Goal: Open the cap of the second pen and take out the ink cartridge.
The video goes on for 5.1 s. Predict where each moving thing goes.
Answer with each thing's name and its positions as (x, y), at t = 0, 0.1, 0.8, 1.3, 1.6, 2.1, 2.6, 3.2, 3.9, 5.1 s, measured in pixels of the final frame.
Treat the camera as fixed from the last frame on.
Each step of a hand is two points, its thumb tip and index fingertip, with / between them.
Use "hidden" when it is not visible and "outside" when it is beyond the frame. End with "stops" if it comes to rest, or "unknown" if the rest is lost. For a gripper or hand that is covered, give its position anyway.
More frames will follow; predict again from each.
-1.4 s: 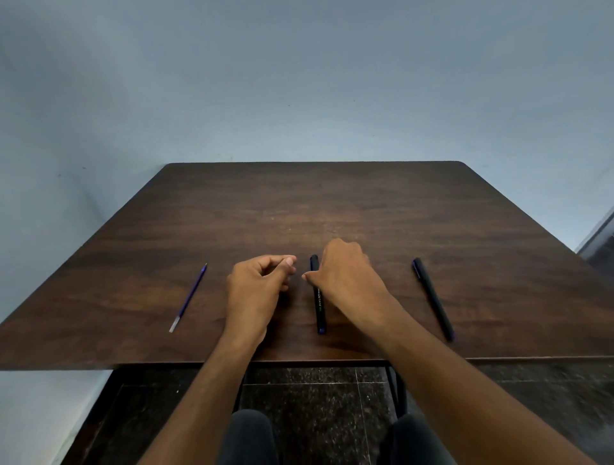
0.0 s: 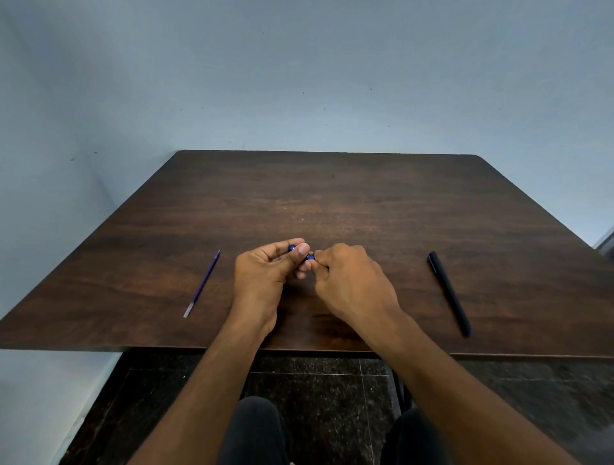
black pen barrel: hidden hidden (339, 269) (370, 261) (376, 261) (373, 262) (361, 278) (346, 264) (366, 267) (366, 266)
black pen cap: (301, 253) (302, 253) (315, 254) (319, 251) (322, 254) (328, 260) (336, 267) stops
black and blue pen tip section: hidden hidden hidden (353, 249) (360, 249) (357, 248) (334, 250) (329, 248) (329, 243) (326, 243)
left hand: (305, 249)/(303, 243) (306, 249)/(303, 244) (314, 245)/(313, 242) (331, 247)/(325, 252) (342, 248)/(331, 257) (340, 239)/(326, 240) (334, 246)/(342, 239) (328, 242)/(332, 243) (331, 253)/(339, 234) (334, 235)/(330, 244)
right hand: (308, 261)/(310, 263) (310, 262)/(311, 265) (320, 264)/(335, 280) (369, 260)/(367, 278) (367, 261)/(372, 267) (366, 262)/(367, 260) (354, 259)/(349, 279) (348, 261)/(346, 283) (349, 258)/(345, 278) (342, 258)/(333, 256)

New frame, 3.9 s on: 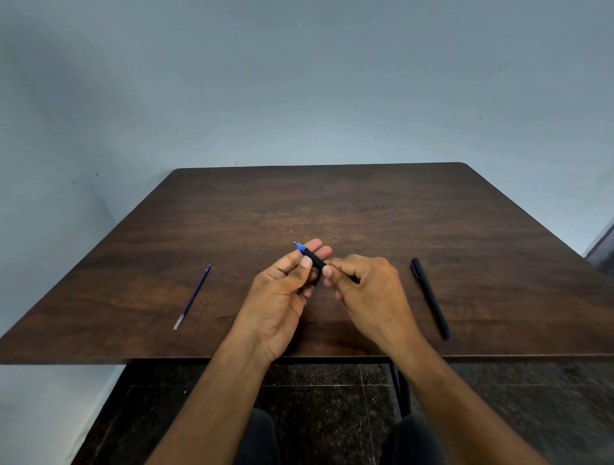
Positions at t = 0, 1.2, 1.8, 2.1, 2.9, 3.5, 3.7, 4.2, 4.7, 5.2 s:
black and blue pen tip section: (309, 254) (304, 254) (304, 255) (305, 255) (310, 253) (299, 251) (293, 245) (302, 279) (307, 289) (300, 297)
blue ink cartridge: hidden hidden hidden hidden hidden (319, 269) (318, 265) (337, 259) (336, 265) (330, 261)
left hand: (311, 263)/(320, 245) (311, 246)/(309, 255) (304, 255)/(309, 248) (306, 246)/(316, 252) (308, 255)/(317, 245) (303, 249)/(304, 250) (295, 244)/(297, 246) (309, 275)/(304, 276) (320, 292)/(308, 286) (325, 262)/(329, 258)
right hand: (328, 267)/(325, 287) (322, 268)/(313, 266) (322, 269)/(313, 269) (323, 270)/(315, 262) (328, 268)/(321, 259) (332, 273)/(321, 262) (335, 273)/(326, 267) (351, 267)/(341, 263) (349, 273)/(340, 266) (342, 270)/(335, 265)

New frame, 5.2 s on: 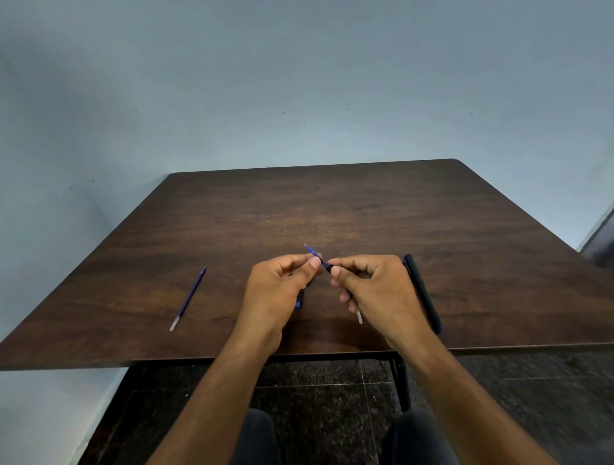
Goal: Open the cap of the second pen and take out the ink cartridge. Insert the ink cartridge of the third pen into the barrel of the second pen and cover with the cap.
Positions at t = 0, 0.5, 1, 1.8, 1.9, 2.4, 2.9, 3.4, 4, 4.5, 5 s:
black pen barrel: (335, 272) (323, 276) (288, 277) (276, 314) (276, 315) (280, 315) (296, 289) (320, 273) (301, 274) (294, 276) (295, 278)
blue ink cartridge: (320, 259) (290, 254) (229, 261) (184, 278) (186, 277) (181, 291) (176, 305) stops
blue ink cartridge: (359, 315) (359, 315) (359, 315) (359, 315) (359, 315) (359, 315) (359, 315) (359, 315) (359, 315) (349, 282) (355, 236)
left hand: (317, 260)/(321, 256) (275, 242)/(281, 246) (227, 227)/(230, 237) (193, 276)/(189, 284) (194, 276)/(189, 283) (190, 268)/(184, 278) (269, 262)/(269, 272) (329, 270)/(323, 263) (309, 277)/(305, 267) stops
right hand: (334, 267)/(327, 263) (324, 273)/(317, 272) (294, 275)/(285, 276) (253, 284)/(252, 286) (252, 285)/(251, 286) (258, 284)/(255, 286) (292, 256)/(293, 258) (325, 251)/(330, 253) (341, 278)/(364, 285) (341, 271)/(357, 284) (362, 234)/(359, 243)

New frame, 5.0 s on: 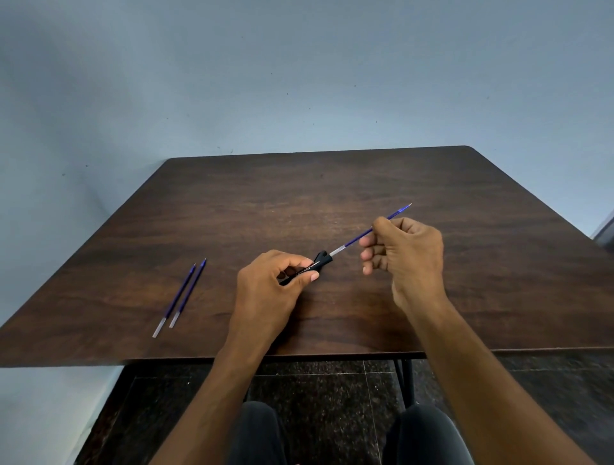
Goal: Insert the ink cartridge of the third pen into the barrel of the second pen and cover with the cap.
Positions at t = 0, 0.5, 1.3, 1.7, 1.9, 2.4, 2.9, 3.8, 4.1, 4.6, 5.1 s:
black pen barrel: (302, 272) (299, 271) (286, 264) (279, 260) (279, 263) (283, 265) (286, 266) (290, 268) stops
black and blue pen tip section: (295, 291) (295, 291) (295, 291) (295, 291) (298, 280) (327, 270) (355, 231) (331, 246) (330, 248) (331, 250) (331, 253)
blue ink cartridge: (370, 230) (343, 243) (318, 246) (309, 241) (310, 243) (314, 246) (319, 251) hidden hidden hidden hidden
left hand: (313, 275)/(311, 262) (312, 273)/(308, 261) (297, 265)/(294, 253) (286, 265)/(286, 251) (288, 266)/(288, 254) (291, 268)/(289, 255) (294, 270)/(292, 256) (300, 273)/(298, 258) stops
right hand: (374, 226)/(371, 236) (335, 248)/(335, 259) (327, 235)/(330, 245) (298, 272)/(318, 291) (285, 280)/(311, 283) (324, 277)/(327, 283) (352, 233)/(346, 237) (328, 248)/(324, 253) (327, 250)/(322, 254) (326, 250)/(324, 258) (323, 251)/(325, 250)

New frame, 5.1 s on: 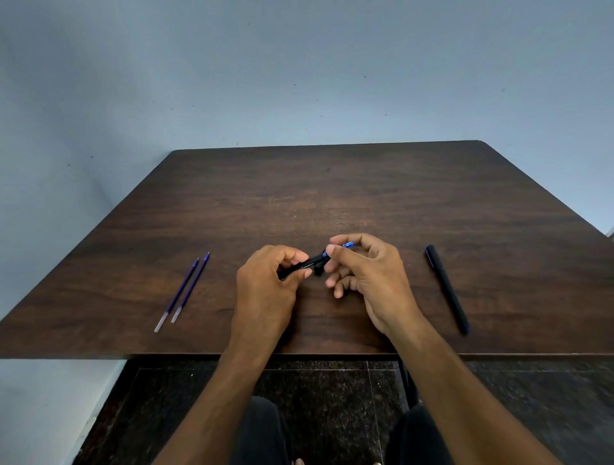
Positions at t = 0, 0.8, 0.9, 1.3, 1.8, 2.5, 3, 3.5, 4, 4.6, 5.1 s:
black pen barrel: (297, 267) (296, 267) (296, 268) (299, 270) (295, 268) (295, 268) (296, 269) (300, 268) (298, 270) (288, 258) (305, 255)
black pen cap: (319, 268) (319, 268) (319, 268) (319, 268) (319, 268) (319, 268) (319, 268) (319, 268) (319, 268) (338, 243) (352, 226)
black and blue pen tip section: (338, 249) (338, 251) (336, 249) (334, 258) (334, 251) (337, 251) (336, 250) (337, 246) (334, 249) (312, 230) (326, 240)
left hand: (307, 271)/(304, 256) (306, 272)/(302, 258) (306, 273)/(304, 258) (308, 276)/(309, 261) (305, 273)/(302, 257) (305, 273)/(303, 258) (306, 274)/(304, 257) (310, 272)/(315, 253) (307, 274)/(307, 258) (292, 259)/(294, 241) (296, 261)/(304, 249)
right hand: (329, 247)/(331, 246) (325, 241)/(332, 251) (333, 251)/(333, 246) (333, 241)/(345, 273) (327, 254)/(328, 247) (327, 242)/(333, 246) (328, 246)/(333, 254) (336, 248)/(329, 246) (329, 246)/(331, 251) (312, 257)/(330, 264) (365, 225)/(367, 208)

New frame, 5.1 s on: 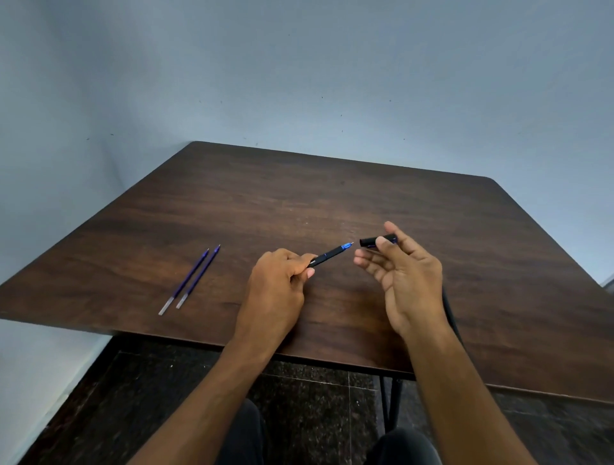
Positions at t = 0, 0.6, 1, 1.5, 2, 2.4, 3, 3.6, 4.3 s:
black pen barrel: (315, 262) (317, 263) (318, 264) (319, 265) (323, 267) (360, 302) (431, 332) (432, 337) (426, 332)
black pen cap: (378, 241) (356, 246) (345, 252) (347, 255) (351, 245) (374, 252) (430, 283) (431, 282) (423, 288)
left hand: (306, 266)/(314, 256) (312, 265)/(321, 254) (310, 265)/(310, 275) (309, 266)/(311, 273) (322, 271)/(327, 251) (364, 284)/(360, 262) (422, 265)/(422, 274) (426, 276)/(423, 281) (424, 285)/(421, 285)
right hand: (377, 242)/(381, 226) (354, 247)/(361, 234) (352, 246)/(348, 244) (353, 249)/(348, 249) (347, 248)/(343, 251) (367, 257)/(368, 268) (422, 278)/(434, 296) (422, 279)/(432, 291) (429, 293)/(437, 303)

